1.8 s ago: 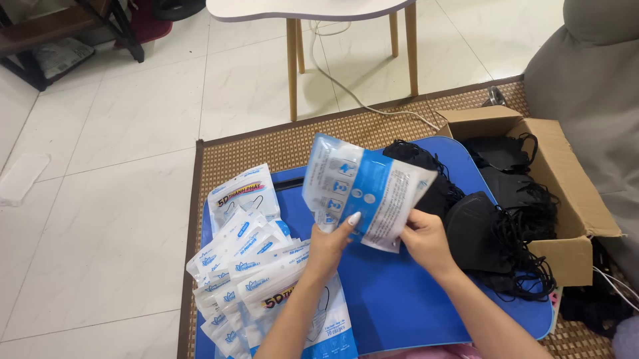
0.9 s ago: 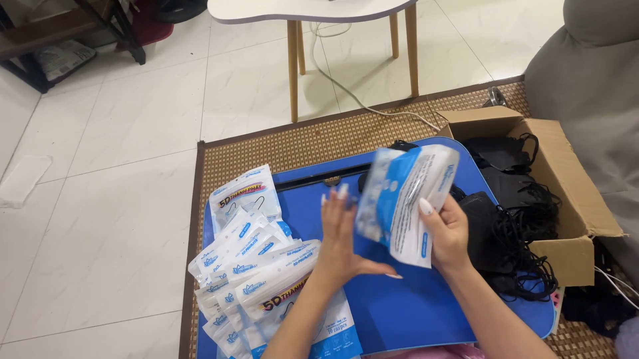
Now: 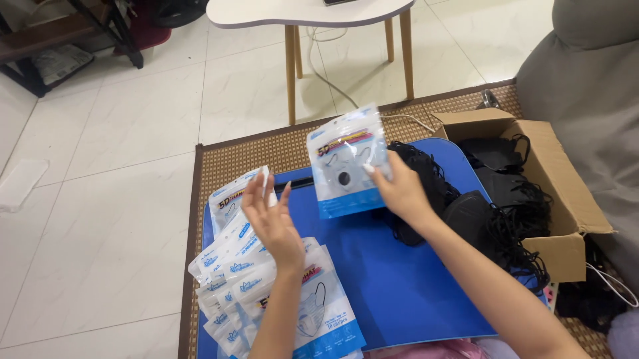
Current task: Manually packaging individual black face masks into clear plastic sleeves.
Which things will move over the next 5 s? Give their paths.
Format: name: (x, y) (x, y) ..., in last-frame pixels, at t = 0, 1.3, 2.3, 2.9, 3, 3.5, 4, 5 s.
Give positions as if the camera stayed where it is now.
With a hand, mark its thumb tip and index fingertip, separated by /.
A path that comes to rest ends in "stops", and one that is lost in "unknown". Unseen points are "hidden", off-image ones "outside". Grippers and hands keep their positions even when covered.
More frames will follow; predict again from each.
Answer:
filled white and blue mask pouch: (348, 164) (310, 176) stops
empty white and blue plastic sleeve: (305, 304) (289, 298) stops
black folded face mask: hidden (415, 181) (437, 152) (324, 213) (325, 214) (336, 216) (403, 186) (332, 225)
left hand: (274, 198)/(255, 178) (306, 219)/(304, 201) (318, 231)/(324, 216) (326, 234)/(332, 213) (325, 233)/(336, 222) (332, 225)/(331, 206) (326, 225)/(333, 207) (322, 231)/(330, 220)
right hand: (369, 172)/(376, 156) (323, 257)/(322, 238) (452, 168)/(454, 140) (340, 248)/(328, 220) (337, 252)/(326, 220) (354, 235)/(340, 210) (393, 212)/(400, 183) (395, 205)/(396, 168)

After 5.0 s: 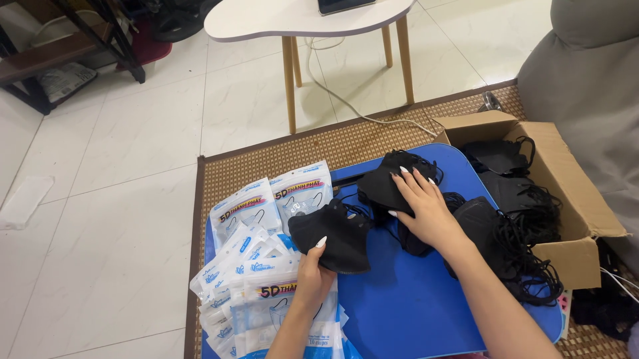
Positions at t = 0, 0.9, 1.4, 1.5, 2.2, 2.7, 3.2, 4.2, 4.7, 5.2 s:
black folded face mask: (395, 187) (424, 161) (350, 206) (332, 222) (335, 234) (335, 233) (335, 231) (335, 229) (341, 222) (383, 197)
left hand: (321, 245)/(330, 232) (321, 243)/(331, 228) (326, 244)/(335, 229) (323, 246)/(336, 230) (315, 242)/(330, 229) (324, 248)/(337, 233) (333, 253)/(338, 236) stops
right hand: (395, 214)/(395, 177) (435, 177)/(435, 150) (365, 238)/(348, 218) (344, 256)/(329, 233) (351, 268)/(340, 241) (338, 272)/(329, 229) (348, 269)/(330, 232) (359, 254)/(344, 219) (356, 250)/(346, 221) (398, 219)/(405, 196)

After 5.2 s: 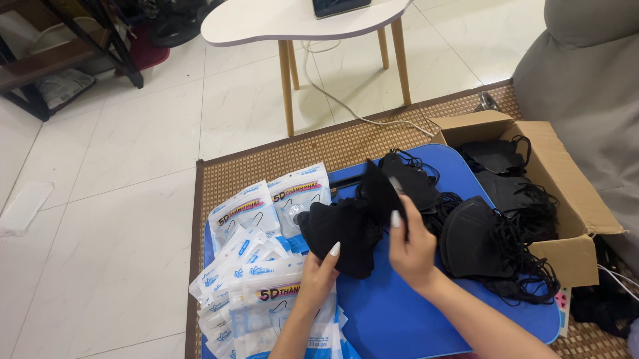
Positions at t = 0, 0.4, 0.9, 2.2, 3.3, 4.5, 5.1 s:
black folded face mask: (336, 237) (319, 236) (319, 238) (319, 237) (327, 240) (321, 236) (319, 236)
black folded face mask: (380, 196) (337, 230) (340, 233) (339, 233) (346, 221) (338, 226) (339, 229)
left hand: (334, 251)/(340, 235) (330, 253)/(335, 239) (322, 248)/(335, 239) (322, 249)/(335, 234) (323, 247)/(336, 232) (321, 245)/(333, 232) (314, 244)/(334, 231)
right hand: (395, 219)/(402, 196) (348, 265)/(327, 241) (337, 271)/(329, 233) (342, 269)/(330, 231) (364, 235)/(360, 206) (346, 254)/(329, 232) (356, 259)/(332, 229)

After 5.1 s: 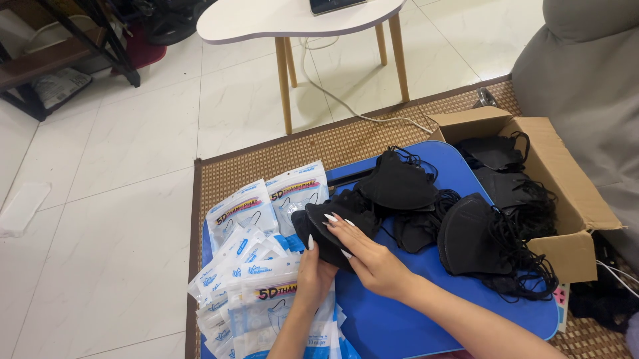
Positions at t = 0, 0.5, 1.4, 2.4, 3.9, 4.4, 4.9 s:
black folded face mask: (337, 228) (337, 227) (337, 229) (350, 221) (335, 229) stops
right hand: (355, 258)/(331, 228) (357, 257)/(334, 226) (343, 260)/(331, 229) (371, 236)/(365, 211) (336, 266)/(329, 228) (339, 263)/(331, 227) (343, 264)/(332, 227)

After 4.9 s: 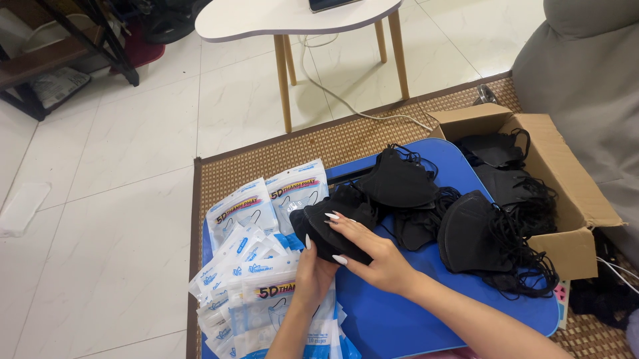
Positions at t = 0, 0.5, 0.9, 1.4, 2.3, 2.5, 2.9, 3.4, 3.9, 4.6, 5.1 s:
black folded face mask: (316, 234) (317, 234) (331, 229) (318, 232) (317, 233) (317, 234) (317, 234) (317, 234) (317, 234) (329, 229) (320, 231)
black folded face mask: (335, 228) (335, 228) (390, 189) (337, 224) (337, 225) (337, 225) (337, 225) (336, 227) (337, 228) (373, 203) (334, 227)
left hand: (312, 244)/(333, 229) (319, 244)/(332, 231) (314, 240)/(328, 222) (317, 242)/(330, 225) (311, 243)/(329, 225) (310, 243)/(329, 221) (310, 243)/(328, 222) (317, 245)/(330, 227) (318, 244)/(333, 231) (326, 243)/(333, 225) (326, 245)/(335, 231)
right hand: (343, 263)/(332, 226) (340, 263)/(330, 228) (396, 223)/(407, 193) (350, 256)/(329, 227) (351, 255)/(334, 224) (352, 256)/(334, 224) (355, 258)/(336, 224) (348, 259)/(332, 225) (343, 264)/(332, 224) (376, 225)/(376, 193) (351, 257)/(329, 226)

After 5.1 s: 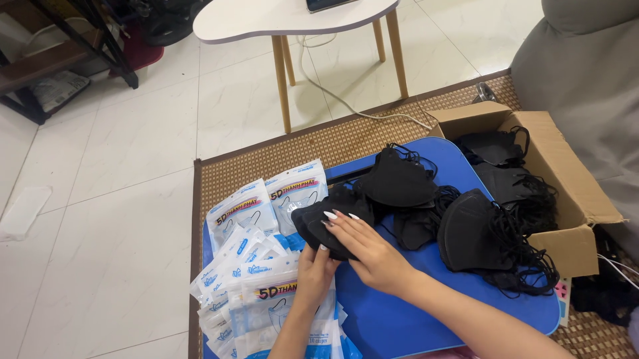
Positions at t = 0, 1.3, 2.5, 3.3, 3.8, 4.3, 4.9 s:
black folded face mask: (333, 226) (334, 228) (336, 227) (339, 227) (339, 227) (337, 229) (358, 217)
right hand: (350, 256)/(328, 226) (338, 267)/(330, 222) (355, 256)/(331, 226) (356, 255)/(337, 222) (356, 255)/(338, 222) (339, 266)/(333, 224) (368, 234)/(360, 205)

